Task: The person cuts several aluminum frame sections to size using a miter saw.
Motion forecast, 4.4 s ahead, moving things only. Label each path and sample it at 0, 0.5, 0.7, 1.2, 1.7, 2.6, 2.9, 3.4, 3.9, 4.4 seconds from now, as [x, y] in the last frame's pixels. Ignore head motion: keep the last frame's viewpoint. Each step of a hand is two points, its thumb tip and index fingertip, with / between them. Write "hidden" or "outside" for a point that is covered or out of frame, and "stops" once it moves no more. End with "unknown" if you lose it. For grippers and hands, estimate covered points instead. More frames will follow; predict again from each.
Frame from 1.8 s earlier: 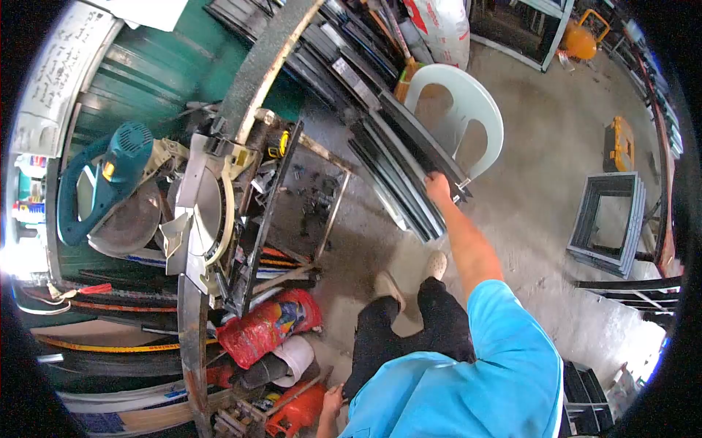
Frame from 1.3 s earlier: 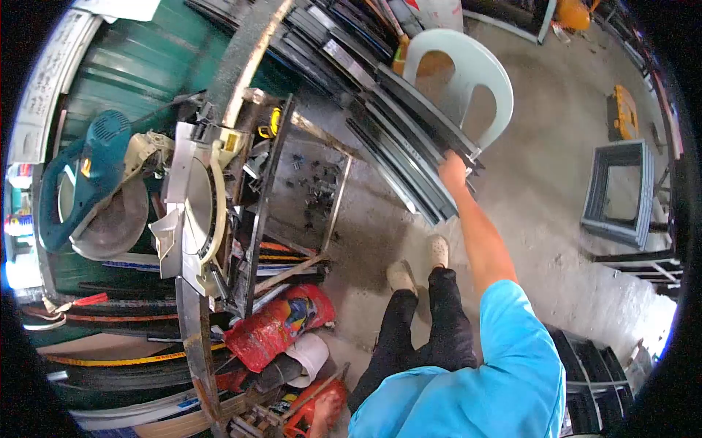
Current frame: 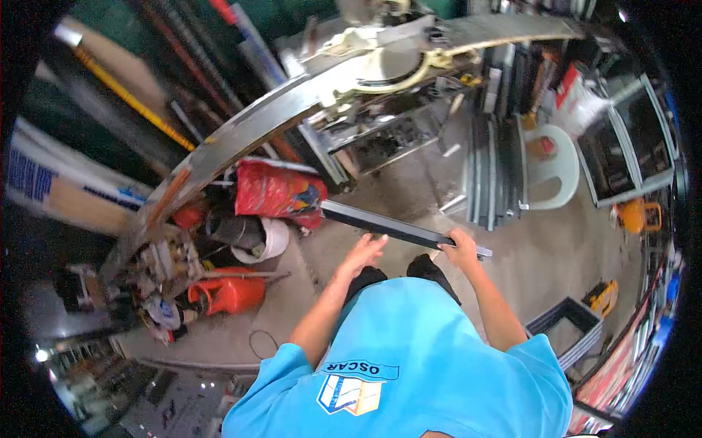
dark gray aluminum frame section: [400, 230] [326, 206] [310, 207] [300, 139] [308, 131] [336, 127] [337, 129] [337, 129] [333, 123] [320, 120]
brown wooden strip: [168, 197] [168, 197] [168, 197] [168, 197] [168, 197] [168, 197] [170, 194] [245, 87] [297, 78] [308, 75]
left hand: [384, 236]/[374, 237] [295, 220]/[298, 217] [262, 216]/[280, 215] [286, 123]/[281, 112] [289, 102]/[285, 93] [232, 112]/[226, 97] [175, 193]/[169, 182] [247, 91]/[251, 82] [298, 82]/[300, 71] [308, 85]/[310, 74]
right hand: [441, 246]/[446, 239] [368, 229]/[364, 216] [364, 203]/[353, 188] [325, 95]/[319, 81] [357, 92]/[354, 82] [316, 115]/[315, 103] [322, 104]/[320, 93] [317, 89]/[319, 78] [325, 89]/[330, 76] [334, 78]/[348, 67]

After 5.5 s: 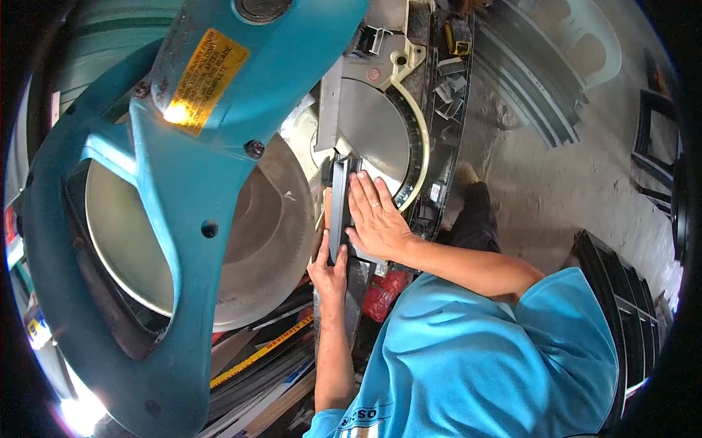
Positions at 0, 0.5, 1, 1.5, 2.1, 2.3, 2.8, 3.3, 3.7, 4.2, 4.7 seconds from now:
dark gray aluminum frame section: [339, 219] [338, 217] [334, 220] [332, 216] [365, 189] [372, 175] [379, 175] stops
brown wooden strip: [327, 219] [326, 216] [325, 221] [325, 215] [321, 267] [321, 271] [324, 270] stops
teal miter saw head: [186, 186] [186, 186] [186, 186] [186, 186] [186, 186] [186, 186] [206, 127] [222, 180] [280, 238] [290, 240] [300, 240]

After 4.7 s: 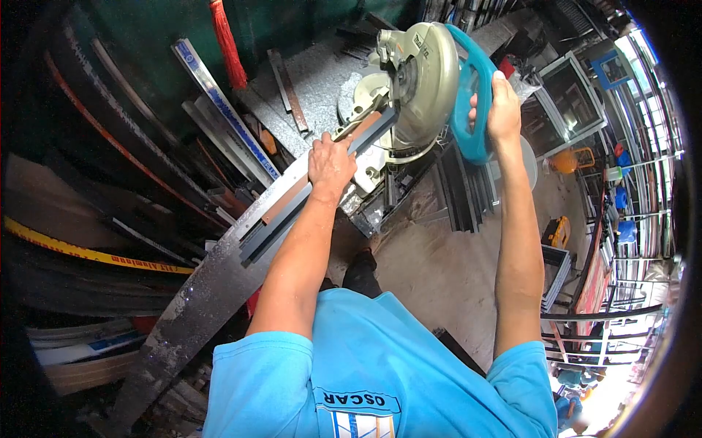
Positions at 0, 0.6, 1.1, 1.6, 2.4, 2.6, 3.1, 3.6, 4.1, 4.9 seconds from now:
dark gray aluminum frame section: [330, 172] [328, 172] [327, 175] [329, 174] [352, 154] [359, 151] [361, 145] [363, 140] [358, 143] [367, 152]
brown wooden strip: [325, 165] [323, 166] [321, 168] [322, 167] [340, 159] [351, 153] [361, 145] [373, 135] [374, 131] [361, 150]
teal miter saw head: [441, 88] [436, 97] [437, 99] [436, 101] [454, 68] [459, 47] [460, 35] stops
small aluminum offcut: hidden hidden hidden hidden hidden hidden [438, 110] [412, 106] [455, 138] hidden
right hand: [499, 72]/[480, 84] [488, 100]/[470, 105] [485, 106]/[467, 111] [483, 110]/[466, 114] [501, 28]/[484, 48] outside/[488, 22] [492, 85]/[483, 86] [411, 115]/[405, 111] [452, 147]/[451, 142] [397, 172]/[395, 152]

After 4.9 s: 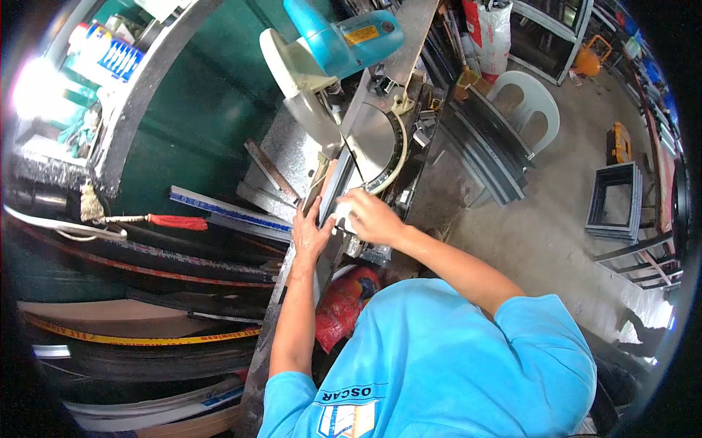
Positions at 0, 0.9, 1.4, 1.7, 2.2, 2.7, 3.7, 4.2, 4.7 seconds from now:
dark gray aluminum frame section: [329, 208] [319, 254] [302, 235] [320, 243] [329, 200] [337, 252] [308, 243] [314, 227] [324, 201]
brown wooden strip: [317, 214] [263, 355] [259, 351] [260, 350] stops
left hand: [332, 217]/[317, 200] [266, 358]/[259, 350] [262, 351]/[253, 344] [263, 349]/[253, 342] [264, 347]/[252, 340] [266, 347]/[255, 338] [306, 280]/[290, 261] [329, 222]/[315, 199] [328, 220]/[316, 201]
right hand: [354, 216]/[345, 200] [323, 252]/[318, 249] [325, 239]/[321, 229] [342, 269]/[333, 238] [317, 246]/[314, 210] [337, 227]/[342, 228] [323, 192]/[336, 188] [332, 192]/[344, 192] [346, 193]/[351, 178]

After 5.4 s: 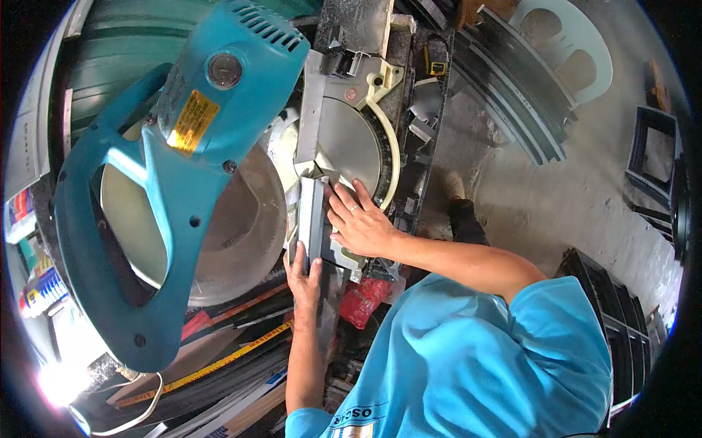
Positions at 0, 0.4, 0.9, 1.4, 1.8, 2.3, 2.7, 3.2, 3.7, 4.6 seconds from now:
left hand: [317, 261]/[301, 243] [319, 261]/[299, 243] [321, 263]/[300, 244] [321, 265]/[298, 247] [315, 268]/[288, 255] [315, 265]/[290, 253] [315, 266]/[292, 250] [314, 268]/[290, 255] [313, 270]/[289, 256] [320, 255]/[299, 238]

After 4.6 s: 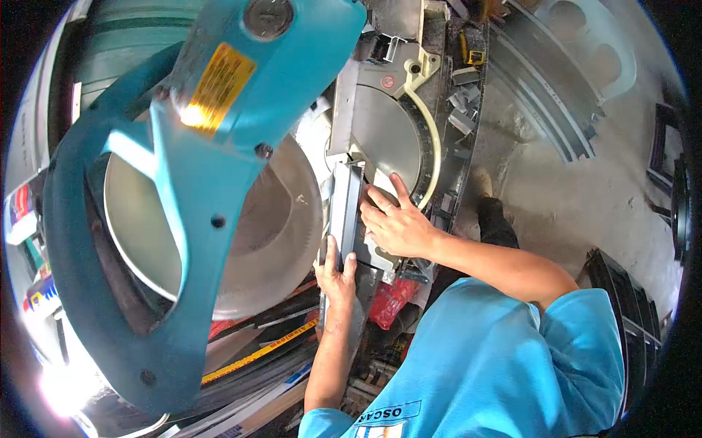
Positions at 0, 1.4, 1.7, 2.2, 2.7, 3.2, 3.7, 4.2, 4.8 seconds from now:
dark gray aluminum frame section: [342, 224] [334, 270] stops
teal miter saw head: [197, 181] [190, 239] [228, 155] [277, 285] [256, 252] [267, 282] [278, 285] stops
right hand: [371, 235]/[367, 216] [54, 322]/[65, 292] [96, 177]/[117, 149] [256, 313]/[298, 274] [122, 293]/[218, 244] [189, 319]/[288, 288] [229, 325]/[307, 278] [236, 326]/[312, 279] [229, 319]/[309, 277]

